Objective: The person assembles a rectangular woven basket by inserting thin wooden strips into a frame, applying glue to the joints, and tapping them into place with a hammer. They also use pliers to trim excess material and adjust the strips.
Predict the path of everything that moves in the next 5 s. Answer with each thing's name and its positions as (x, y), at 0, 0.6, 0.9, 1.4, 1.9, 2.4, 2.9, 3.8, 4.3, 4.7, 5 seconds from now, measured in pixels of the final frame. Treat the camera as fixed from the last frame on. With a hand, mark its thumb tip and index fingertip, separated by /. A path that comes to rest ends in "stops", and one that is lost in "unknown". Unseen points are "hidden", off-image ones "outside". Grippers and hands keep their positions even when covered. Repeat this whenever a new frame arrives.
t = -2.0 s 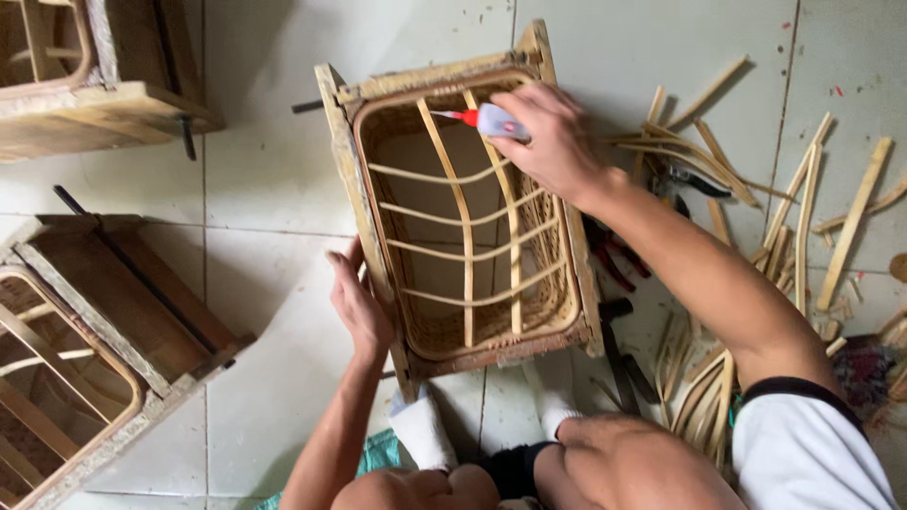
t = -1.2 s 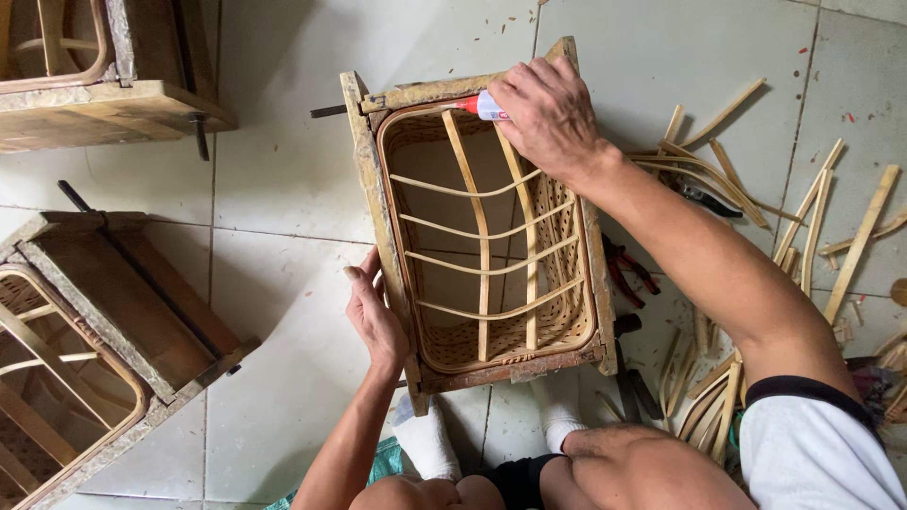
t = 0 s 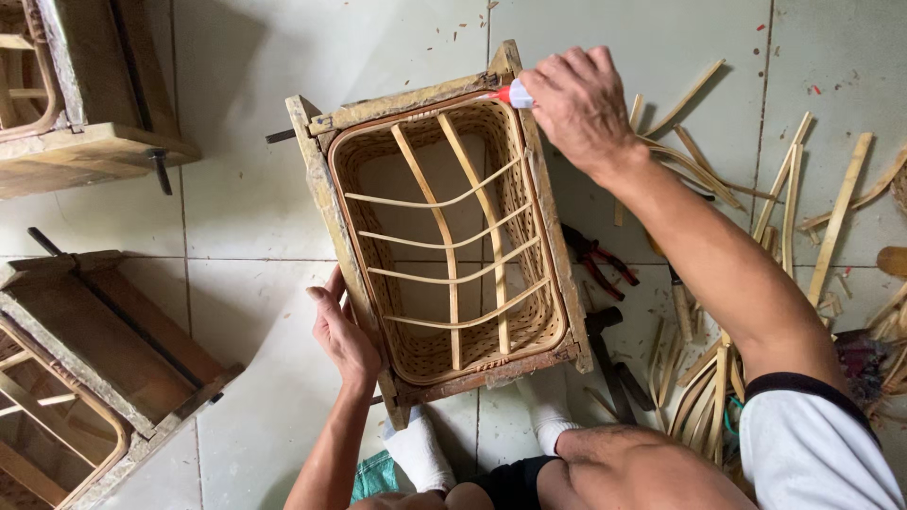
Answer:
woven basket in wooden frame: (445, 238) (448, 237) (448, 237) (447, 241) (377, 129) (405, 198) (401, 213) (392, 215) stops
small glue bottle with red tip: (517, 93) (561, 96) (558, 113) (558, 105) (558, 105) (558, 105) (558, 105) (357, 226) (349, 225) (364, 251) (363, 251)
left hand: (310, 293)/(341, 263) (286, 241)/(338, 225) (277, 141)/(334, 144) (283, 114)/(332, 112) (23, 213)/outside (395, 373)/(392, 362) (328, 416)/(320, 400) (333, 263)/(294, 236) stops
right hand: (531, 91)/(533, 77) (538, 99)/(555, 76) (541, 99)/(551, 82) (525, 95)/(503, 106) (715, 70)/(616, 23) (537, 335)/(532, 321) (541, 101)/(571, 70) (372, 242)/(371, 236) (370, 234)/(365, 228) (390, 257)/(385, 258) (386, 251)/(384, 256)

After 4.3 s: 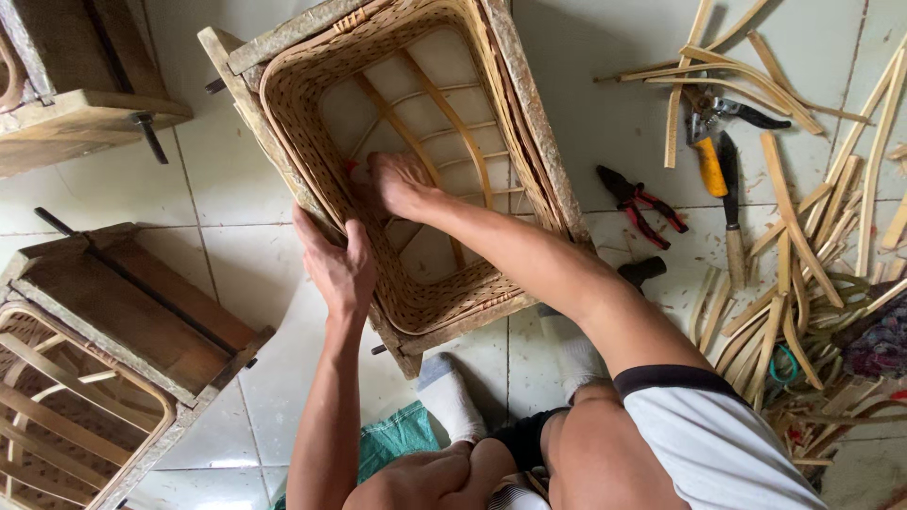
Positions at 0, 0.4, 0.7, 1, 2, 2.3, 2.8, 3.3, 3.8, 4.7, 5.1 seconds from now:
small glue bottle with red tip: (360, 173) (379, 201) (378, 201) (391, 222) (425, 255) (421, 254) (430, 265) (454, 258) (801, 201) (790, 167) (790, 167)
knife with wooden handle: (731, 213) (731, 213) (731, 213) (731, 213) (731, 213) (731, 213) (731, 213) (731, 213) (731, 213) (731, 213) (739, 339)
left hand: (346, 224)/(295, 191) (344, 224)/(298, 194) (343, 222)/(297, 191) (342, 223)/(296, 193) (347, 213)/(295, 183) (349, 211)/(294, 181) (351, 212)/(295, 177) (349, 214)/(303, 185) (511, 324)/(493, 278) (504, 320)/(489, 283) (532, 309)/(518, 273)
right hand: (384, 182)/(378, 175) (407, 205)/(401, 207) (402, 199)/(400, 205) (423, 220)/(416, 227) (437, 266)/(460, 261) (425, 269)/(448, 263) (433, 271)/(451, 262) (464, 278)/(471, 254) (770, 188)/(799, 177) (722, 217)/(755, 185) (702, 305)/(694, 296)

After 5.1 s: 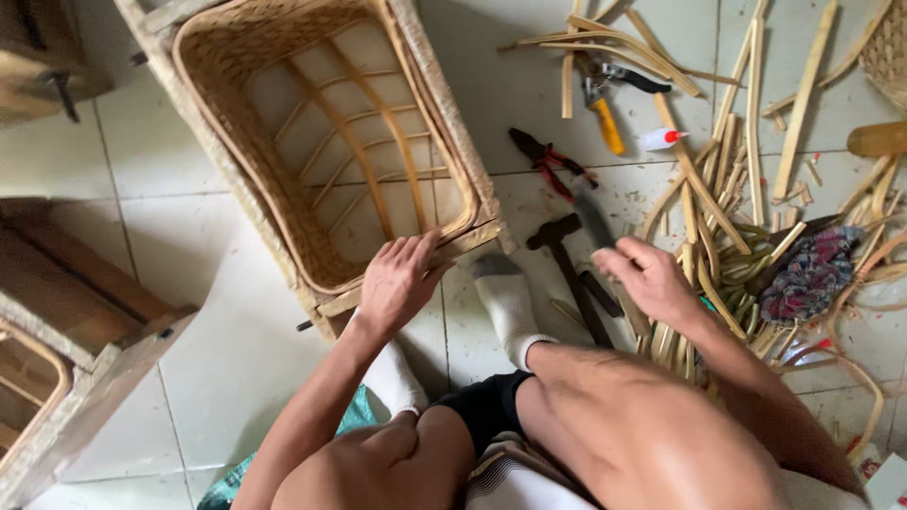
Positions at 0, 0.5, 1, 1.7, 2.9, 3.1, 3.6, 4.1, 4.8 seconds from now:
woven basket in wooden frame: (323, 135) (327, 134) (332, 131) (328, 127) (328, 126) (332, 129) (321, 123) (329, 114) (341, 113)
knife with wooden handle: (604, 248) (527, 239) (522, 240) (416, 279) (385, 296) (391, 301) (374, 253) (287, 125) (123, 107)
left hand: (451, 264)/(435, 230) (448, 255)/(437, 213) (452, 259)/(455, 213) (274, 288)/(265, 264) (345, 271)/(292, 241) (345, 274)/(292, 242) (339, 266)/(285, 236) (339, 246)/(276, 227) (340, 247)/(281, 220)
right hand: (602, 254)/(596, 249) (541, 257)/(520, 230) (544, 261)/(509, 227) (440, 302)/(415, 265) (398, 321)/(385, 281) (414, 326)/(393, 286) (422, 271)/(393, 246) (314, 195)/(318, 179) (229, 151)/(244, 141)

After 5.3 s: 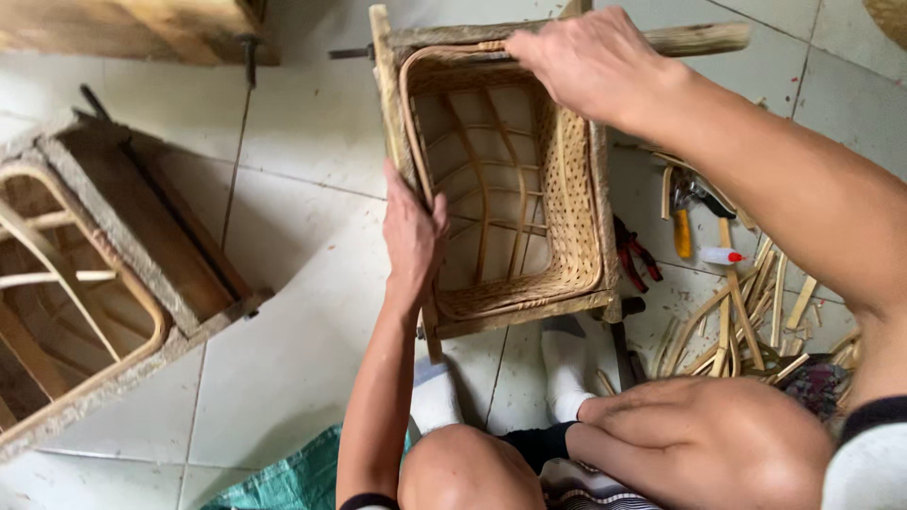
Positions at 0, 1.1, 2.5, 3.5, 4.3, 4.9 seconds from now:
woven basket in wooden frame: (499, 181) (492, 190) (472, 202) (474, 188) stops
knife with wooden handle: (659, 42) (477, 20) (614, 100) (652, 236) (647, 155) (651, 155)
left hand: (442, 191)/(383, 157) (427, 223)/(376, 181) (513, 90)/(481, 57) (573, 208)/(565, 184) stops
right hand: (533, 52)/(539, 56) (502, 28)/(509, 28) (619, 109)/(626, 130) (611, 198)/(619, 214) (607, 108)/(620, 128) (609, 116)/(621, 134)

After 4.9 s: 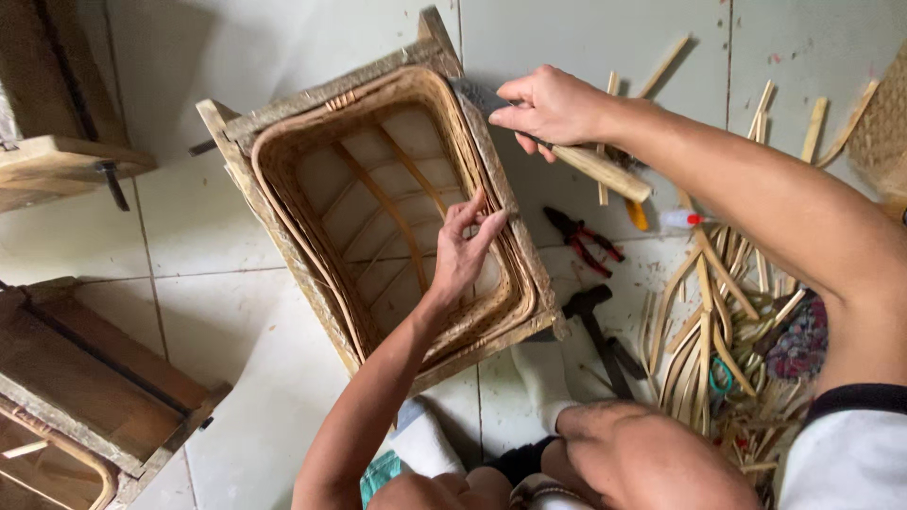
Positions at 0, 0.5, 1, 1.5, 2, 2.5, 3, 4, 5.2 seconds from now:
knife with wooden handle: (553, 143) (587, 250) (574, 249) (640, 368) (589, 321) (627, 335) (598, 280) hidden hidden
left hand: (501, 218)/(482, 185) (502, 213)/(482, 181) (502, 209)/(484, 178) (487, 357)/(486, 313) (497, 348)/(494, 313) (499, 349)/(494, 320) (500, 342)/(491, 316) (504, 350)/(489, 311) (334, 437)/(320, 424)
right hand: (494, 115)/(515, 129) (526, 213)/(559, 233) (528, 225)/(536, 228) (584, 328)/(610, 337) (583, 325)/(598, 323) (578, 299)/(601, 307) (552, 250)/(580, 266) (634, 260)/(651, 229) (374, 358)/(362, 330)

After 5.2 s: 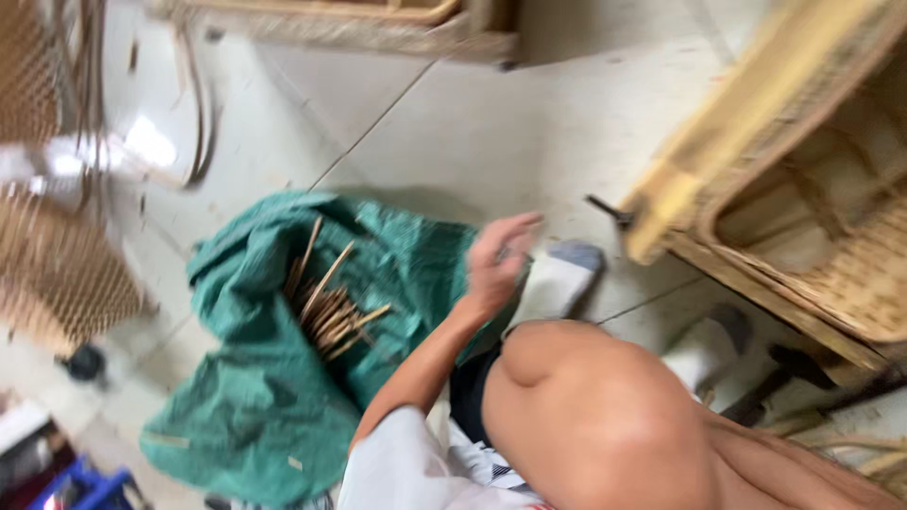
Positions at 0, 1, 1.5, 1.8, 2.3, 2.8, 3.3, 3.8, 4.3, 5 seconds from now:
woven basket in wooden frame: (808, 198) (808, 198) (808, 198) (808, 198) (808, 198) (808, 198) (808, 198) (808, 198) (849, 124) (757, 174)
long rattan rim strip: hidden (622, 283) (868, 331) (720, 356) outside (721, 499) (774, 343) (747, 337) (735, 316) (694, 351)
left hand: (524, 237)/(532, 218) (525, 293)/(527, 267) (403, 259)/(425, 252) (335, 206)/(352, 185) (723, 180)/(758, 145) (634, 218)/(631, 118) (888, 70)/outside (837, 65)/outside (674, 285)/(636, 264) (717, 397)/(715, 388)
right hand: (779, 272)/(814, 239) (843, 231)/(818, 206) outside unknown

